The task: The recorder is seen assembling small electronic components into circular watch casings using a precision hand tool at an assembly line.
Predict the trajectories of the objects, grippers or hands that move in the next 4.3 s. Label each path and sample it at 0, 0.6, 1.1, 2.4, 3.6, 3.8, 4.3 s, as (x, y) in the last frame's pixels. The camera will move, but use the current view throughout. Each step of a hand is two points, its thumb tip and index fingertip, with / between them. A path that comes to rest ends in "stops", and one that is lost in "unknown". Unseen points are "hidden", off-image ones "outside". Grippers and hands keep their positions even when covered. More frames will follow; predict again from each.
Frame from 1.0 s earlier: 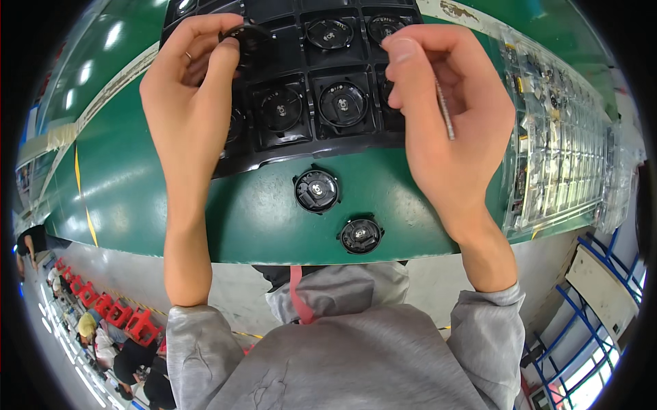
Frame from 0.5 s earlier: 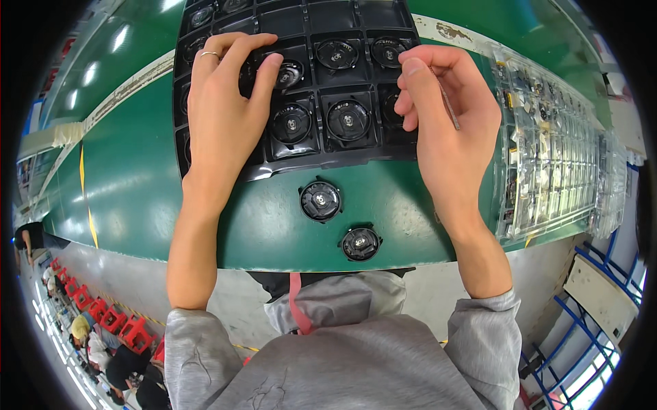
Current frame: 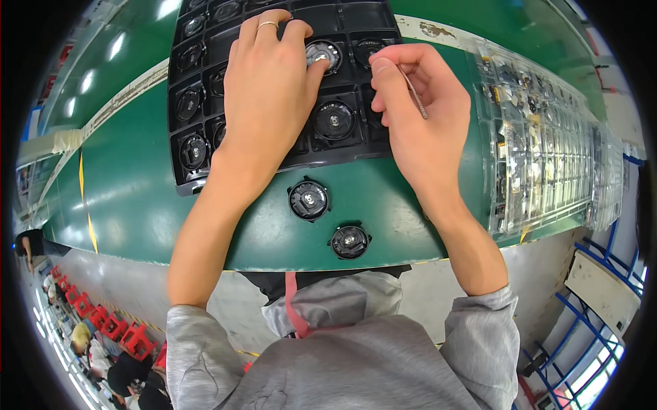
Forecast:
round black watch casing: (322, 56) (345, 60) (334, 85) (310, 93) (324, 63) (321, 66) (309, 68)
thin metal hand tool: (412, 90) (394, 82) (391, 93) (371, 102) (458, 70) (443, 61) (429, 64)
left hand: (322, 56)/(311, 31) (336, 63)/(330, 28) (315, 75)/(322, 59) (279, 77)/(290, 78) (309, 50)/(298, 30) (324, 58)/(307, 36) (328, 62)/(321, 38)
right hand: (377, 60)/(375, 59) (359, 70)/(367, 60) (354, 87)/(366, 74) (333, 105)/(341, 73) (417, 28)/(416, 40) (417, 34)/(422, 41) (378, 53)/(394, 52)

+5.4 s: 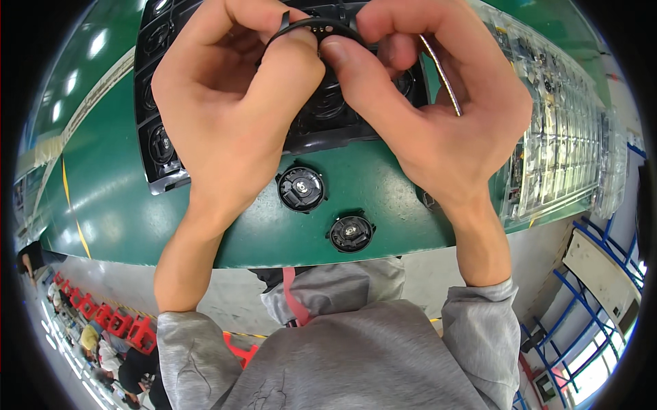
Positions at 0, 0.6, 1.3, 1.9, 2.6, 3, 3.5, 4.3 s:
round black watch casing: (317, 45) (308, 57) (349, 45) (359, 47) (329, 53) (313, 48) (311, 43) (372, 16)
thin metal hand tool: (437, 68) (431, 69) hidden hidden (411, 48) (397, 51) (397, 52) (436, 28)
left hand: (270, 40)/(280, 37) (263, 52)/(278, 56) (250, 11)/(300, 26) (282, 21)/(296, 13) (291, 41)/(301, 20) (266, 40)/(286, 23) (270, 35)/(281, 20) (373, 90)/(371, 57)
right hand: (356, 57)/(380, 32) (361, 78)/(382, 52) (383, 20)/(368, 38) (387, 24)/(377, 34) (343, 68)/(357, 34) (334, 83)/(345, 35) (339, 53)/(345, 28) (410, 8)/(407, 2)

